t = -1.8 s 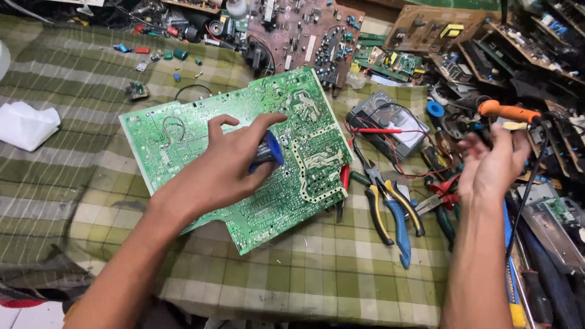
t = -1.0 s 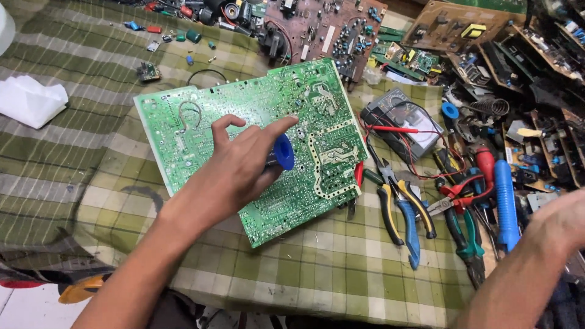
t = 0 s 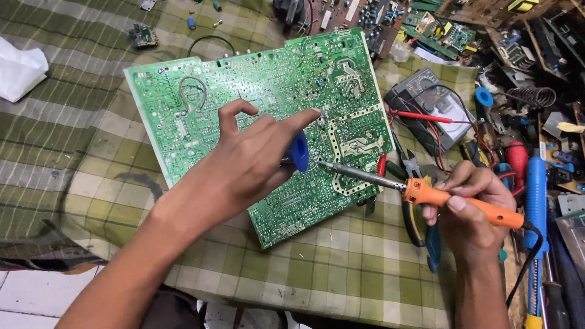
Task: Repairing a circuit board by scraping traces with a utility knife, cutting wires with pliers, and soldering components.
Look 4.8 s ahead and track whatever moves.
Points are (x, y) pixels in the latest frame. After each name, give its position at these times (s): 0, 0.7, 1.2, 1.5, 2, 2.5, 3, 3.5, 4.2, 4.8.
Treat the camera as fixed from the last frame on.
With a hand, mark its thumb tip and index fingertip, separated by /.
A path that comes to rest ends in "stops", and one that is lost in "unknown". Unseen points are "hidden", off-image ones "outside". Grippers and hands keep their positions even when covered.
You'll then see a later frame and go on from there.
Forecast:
left hand: (288, 165)/(312, 110) (290, 167)/(315, 116) (290, 172)/(316, 118) (294, 170)/(318, 118) (292, 173)/(317, 119) (293, 174)/(318, 120) (293, 174)/(318, 121) (293, 173)/(318, 121) (293, 174)/(320, 123) (293, 175)/(322, 124)

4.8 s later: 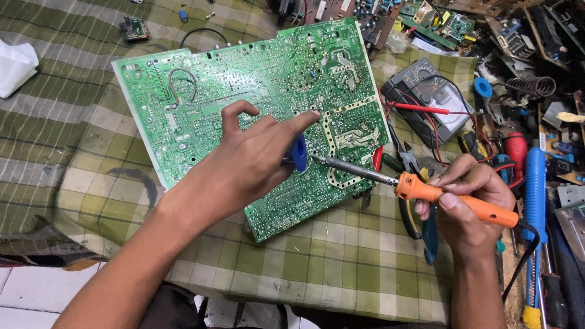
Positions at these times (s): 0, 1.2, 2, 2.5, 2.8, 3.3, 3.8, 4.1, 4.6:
orange soldering iron: (416, 188) (514, 161) (525, 160) (521, 156) (519, 157) (518, 158) (522, 157) stops
blue spool of solder wire: (294, 154) (43, 63) (54, 122) stops
left hand: (286, 168)/(314, 115) (62, 58)/(70, 95) (150, 161)/(93, 99) (296, 186)/(301, 173) (295, 191)/(300, 178) (297, 194)/(301, 182) (297, 193)/(302, 182) (292, 190)/(297, 184) (270, 189)/(295, 185)
right hand: (447, 198)/(455, 196) (570, 179)/(556, 180) (580, 175)/(567, 178) (576, 174)/(566, 176) (577, 175)/(566, 180) (577, 176)/(567, 179) (581, 176)/(569, 177) (581, 178)/(572, 181) (584, 179)/(575, 181)

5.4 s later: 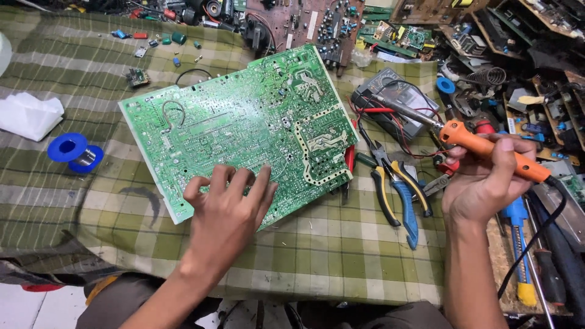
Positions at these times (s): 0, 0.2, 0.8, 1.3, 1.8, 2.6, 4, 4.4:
orange soldering iron: (460, 135) (461, 135) (457, 134) (377, 163) (367, 169) (364, 172) stops
left hand: (275, 189)/(266, 168) (278, 186)/(266, 181) (270, 161)/(272, 158) (265, 155)/(262, 150) (263, 159)/(261, 151) stops
right hand: (505, 144)/(504, 148) (505, 142)/(504, 147) (495, 142)/(493, 142) (401, 173)/(410, 168) (389, 176)/(398, 172) (384, 180)/(390, 177) (386, 178)/(395, 175) (385, 182)/(392, 180)

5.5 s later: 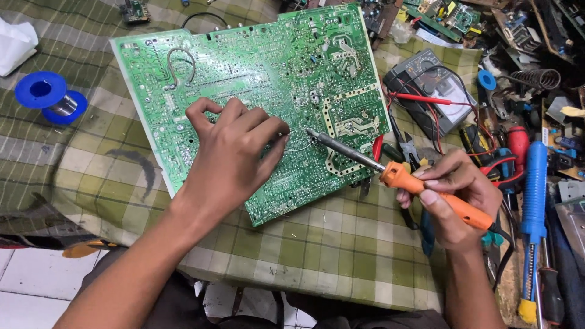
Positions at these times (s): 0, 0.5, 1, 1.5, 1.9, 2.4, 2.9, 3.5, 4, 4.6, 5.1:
orange soldering iron: (402, 178) (401, 178) (401, 179) (400, 179) (401, 178) (403, 175) (402, 166) (404, 168) (404, 171) (402, 174) (396, 185)
right hand: (427, 193)/(433, 191) (427, 194)/(432, 191) (427, 195)/(434, 193) (427, 196)/(432, 193) (428, 192)/(434, 190) (431, 187)/(441, 187) (431, 173)/(440, 174) (431, 173)/(442, 179) (433, 178)/(446, 184) (431, 185)/(444, 190) (419, 201)/(431, 205)

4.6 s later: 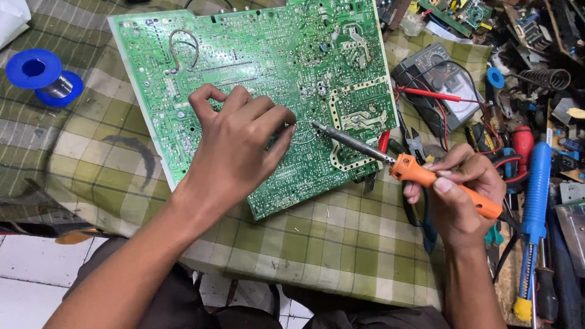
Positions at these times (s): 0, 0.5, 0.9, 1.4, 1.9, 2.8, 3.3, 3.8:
orange soldering iron: (410, 170) (404, 181) (407, 176) (422, 171) (415, 166) (440, 160) (410, 170) (405, 176)
blue spool of solder wire: (45, 78) (45, 78) (45, 78) (45, 78) (45, 78) (35, 69) (325, 258) (350, 256)
left hand: (293, 134)/(291, 123) (294, 132)/(291, 123) (294, 133)/(292, 125) (292, 138)/(290, 127) (291, 139)/(289, 125) (50, 69)/(25, 14) (334, 279)/(363, 223) (362, 285)/(395, 219)
right hand: (440, 182)/(453, 189) (428, 199)/(439, 204) (434, 192)/(443, 194) (456, 182)/(463, 184) (446, 179)/(456, 180) (476, 174)/(481, 176) (380, 240)/(389, 205) (386, 239)/(387, 227)

